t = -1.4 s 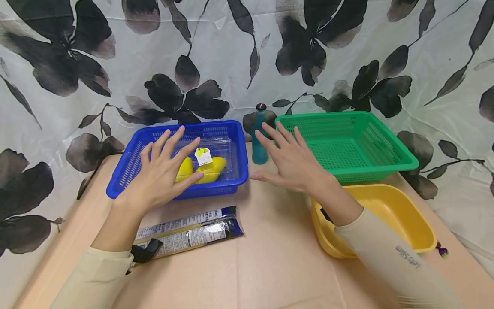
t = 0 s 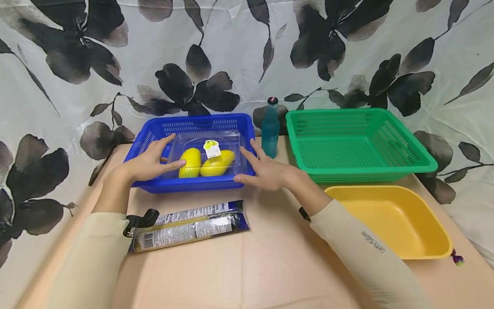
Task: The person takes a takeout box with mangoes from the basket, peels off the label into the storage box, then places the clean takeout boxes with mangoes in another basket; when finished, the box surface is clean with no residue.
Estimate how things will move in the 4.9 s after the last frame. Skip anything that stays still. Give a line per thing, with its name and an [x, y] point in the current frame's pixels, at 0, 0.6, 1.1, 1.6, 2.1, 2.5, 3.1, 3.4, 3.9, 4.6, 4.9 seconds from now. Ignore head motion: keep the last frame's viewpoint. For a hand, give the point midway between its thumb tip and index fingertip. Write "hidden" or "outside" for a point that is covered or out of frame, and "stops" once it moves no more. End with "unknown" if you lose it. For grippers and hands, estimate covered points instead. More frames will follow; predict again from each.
clear plastic takeout box with two mangoes: [205, 156] [206, 156] [203, 154] [192, 149] [192, 136] [213, 146] [242, 159] [254, 176] [267, 202] [275, 239] [277, 245]
white and yellow sticker label: [212, 149] [212, 149] [209, 147] [200, 143] [197, 130] [218, 138] [249, 152] [261, 165] [271, 191] [280, 227] [283, 234]
left hand: [177, 148] [180, 152] [177, 148] [161, 143] [151, 137] [166, 143] [190, 159] [200, 173] [210, 200] [221, 234] [225, 243]
right hand: [235, 161] [238, 160] [240, 159] [243, 159] [258, 146] [264, 152] [298, 162] [314, 173] [322, 194] [324, 225] [325, 232]

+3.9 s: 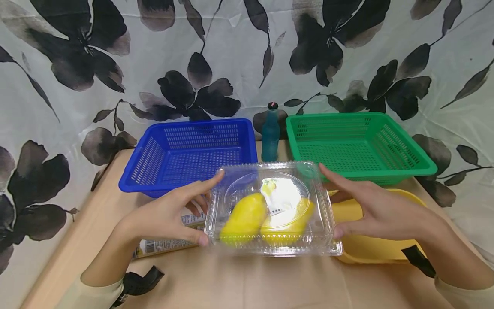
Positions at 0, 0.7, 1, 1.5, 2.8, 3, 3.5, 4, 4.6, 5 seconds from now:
clear plastic takeout box with two mangoes: [272, 209] [280, 246] [281, 252] [294, 257] [296, 242] stops
white and yellow sticker label: [274, 197] [284, 233] [287, 239] [298, 245] [302, 229] [302, 229] [301, 233] [297, 223] [297, 221] [298, 218]
left hand: [213, 206] [225, 240] [229, 250] [240, 255] [259, 241] stops
right hand: [325, 199] [326, 230] [328, 237] [336, 240] [307, 236] [301, 238] [296, 240] [300, 245] [302, 236] [304, 228]

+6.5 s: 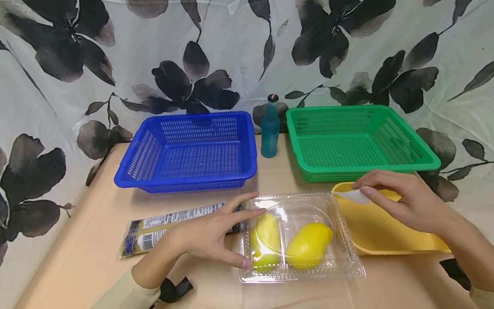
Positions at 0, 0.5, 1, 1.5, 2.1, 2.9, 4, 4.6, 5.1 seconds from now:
white and yellow sticker label: [354, 197] [367, 200] [373, 204] [371, 208] [369, 221] stops
right hand: [361, 194] [376, 198] [379, 200] [378, 205] [380, 212] [350, 209] [335, 239] [337, 234] [337, 230]

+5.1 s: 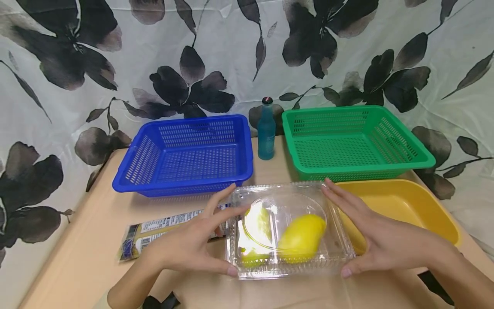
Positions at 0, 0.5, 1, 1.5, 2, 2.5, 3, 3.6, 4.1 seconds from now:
clear plastic takeout box with two mangoes: [289, 230] [291, 205] [301, 178] [310, 156] [323, 139] [335, 124] [340, 125] [338, 137] [337, 144]
left hand: [241, 238] [242, 218] [258, 189] [271, 167] [286, 145] [305, 130] [315, 126] [316, 137] [320, 143]
right hand: [331, 227] [339, 206] [350, 179] [358, 156] [366, 136] [373, 119] [368, 121] [363, 134] [360, 142]

